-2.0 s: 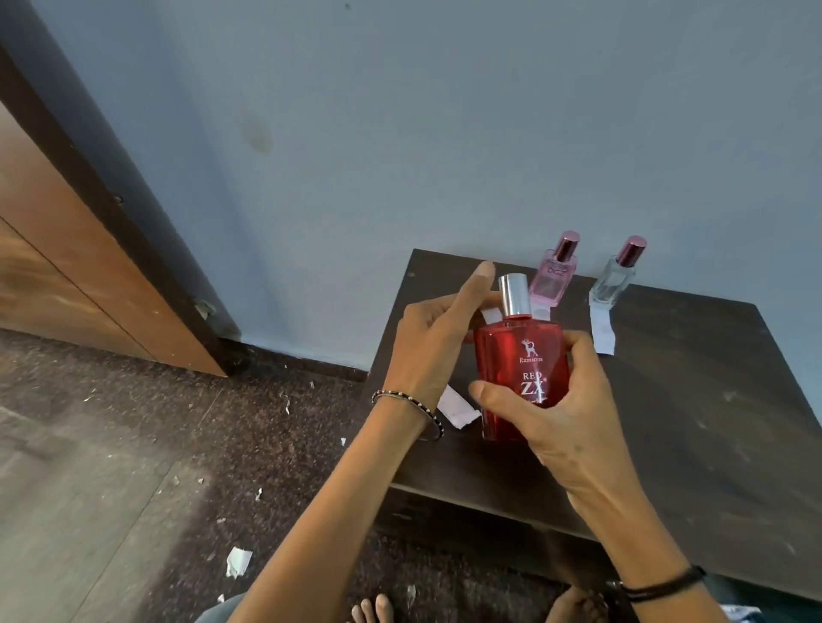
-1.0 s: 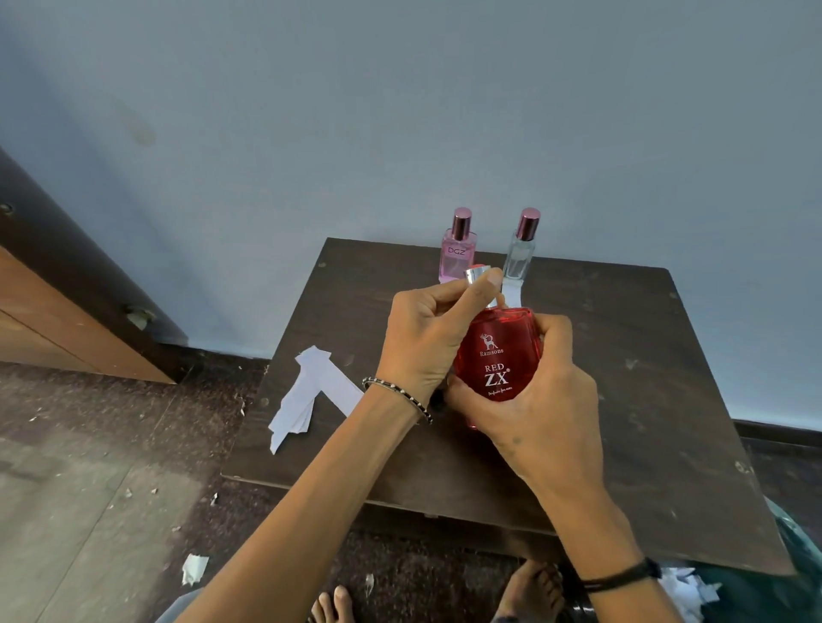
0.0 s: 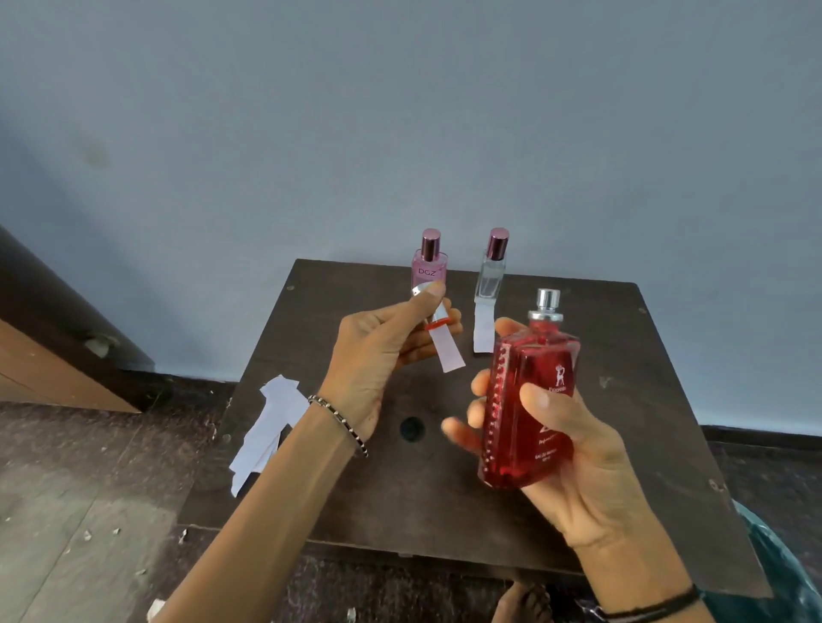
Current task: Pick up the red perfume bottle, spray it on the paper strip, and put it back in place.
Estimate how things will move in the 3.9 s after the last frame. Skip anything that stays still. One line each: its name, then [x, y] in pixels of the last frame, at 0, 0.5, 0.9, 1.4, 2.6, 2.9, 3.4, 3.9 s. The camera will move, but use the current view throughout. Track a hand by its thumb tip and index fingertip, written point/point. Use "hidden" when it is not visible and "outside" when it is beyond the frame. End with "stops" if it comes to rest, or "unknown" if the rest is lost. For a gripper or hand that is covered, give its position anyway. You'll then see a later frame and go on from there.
red perfume bottle: [530, 403] [591, 416] [539, 393] [539, 412] [493, 394] [489, 397] [488, 397] [526, 395]
silver perfume cap: [433, 306] [444, 312] [438, 310] [444, 312] [453, 321] [452, 325] [450, 323] [435, 307]
single white paper strip: [446, 347] [456, 354] [450, 352] [454, 355] [466, 356] [465, 359] [463, 358] [456, 346]
left hand: [433, 292]/[446, 308] [448, 298]/[458, 311] [442, 298]/[452, 314] [447, 301]/[455, 313] [461, 307]/[461, 323] [459, 312]/[461, 328] [458, 312]/[457, 325] [440, 296]/[450, 312]
right hand: [531, 416]/[492, 334] [568, 362]/[528, 357] [543, 370]/[509, 307] [529, 393]/[502, 321] [444, 422]/[487, 339] [440, 424]/[482, 340] [437, 424]/[480, 341] [463, 400]/[542, 341]

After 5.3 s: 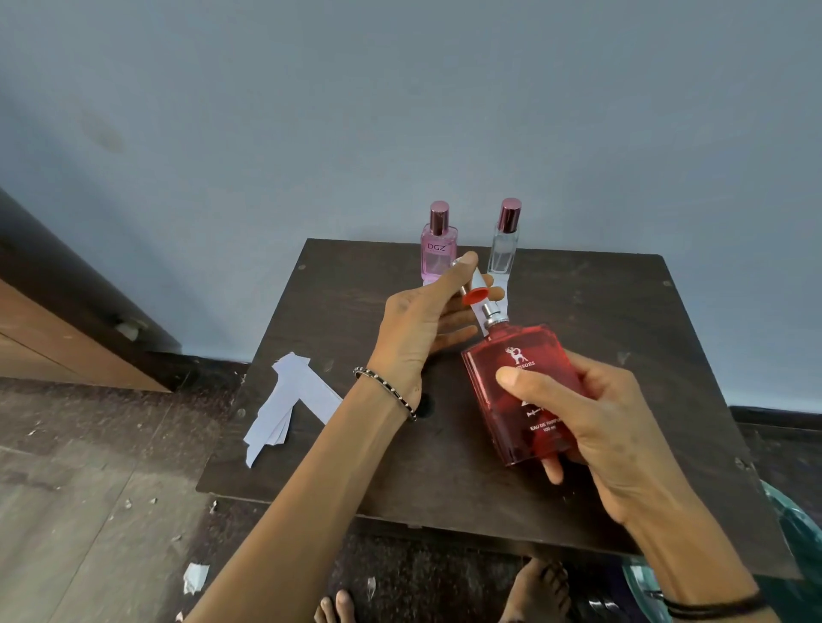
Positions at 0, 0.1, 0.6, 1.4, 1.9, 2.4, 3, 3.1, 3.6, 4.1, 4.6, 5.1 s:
red perfume bottle: [524, 389] [523, 389] [530, 377] [541, 379] [573, 373] [645, 356] [650, 352] [655, 352] [665, 356] [640, 352] [626, 320] [619, 227]
silver perfume cap: [470, 280] [476, 285] [501, 295] [518, 304] [557, 287] [661, 269] [667, 266] [672, 267] [683, 271] [650, 268] [647, 234] [643, 152]
single white paper strip: hidden hidden hidden hidden [506, 308] [528, 331] [559, 308] [560, 303] [563, 296] stops
left hand: [472, 259]/[482, 280] [477, 260]/[482, 288] [516, 284]/[520, 311] [531, 295]/[535, 325] [506, 285]/[510, 291] [525, 314]/[515, 289] [560, 271]/[543, 288] [553, 271]/[538, 287] [585, 362]/[565, 327] [579, 344]/[570, 307] [570, 342]/[574, 297] [574, 333]/[575, 299]
right hand: [505, 379]/[499, 370] [501, 375]/[497, 371] [503, 370]/[552, 335] [511, 360]/[566, 313] [549, 360]/[597, 309] [624, 336]/[678, 305] [631, 334]/[682, 304] [636, 334]/[688, 305] [647, 334]/[703, 308] [619, 333]/[669, 310] [610, 298]/[650, 278] [598, 217]/[638, 187]

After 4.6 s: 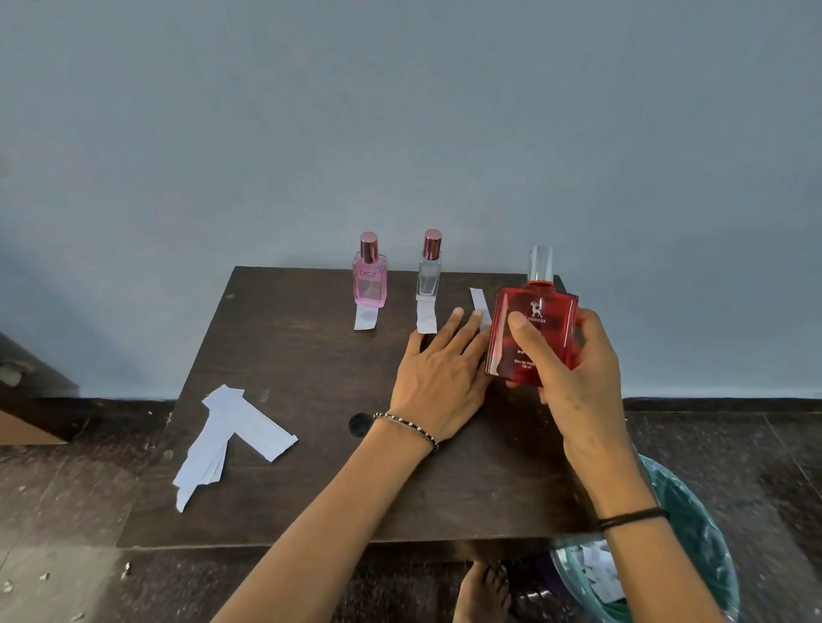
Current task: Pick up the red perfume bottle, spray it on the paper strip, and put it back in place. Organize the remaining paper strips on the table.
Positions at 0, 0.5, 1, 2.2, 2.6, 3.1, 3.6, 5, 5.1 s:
red perfume bottle: [532, 334] [523, 255] [500, 265] stops
silver perfume cap: [541, 263] [536, 195] [510, 218] stops
left hand: [491, 355]/[492, 314] [493, 347]/[493, 316] [496, 343]/[495, 314] [497, 383]/[494, 339] [352, 413]/[373, 384] [160, 428]/[189, 413] [161, 431]/[189, 419] [205, 435]/[200, 427] [204, 435]/[200, 426]
right hand: [518, 316]/[548, 297] [506, 247]/[535, 221] [487, 269]/[505, 238] [495, 359]/[518, 325] [370, 421]/[390, 383] [253, 455]/[251, 417] [241, 467]/[236, 432] [225, 481]/[226, 429] [234, 469]/[232, 427]

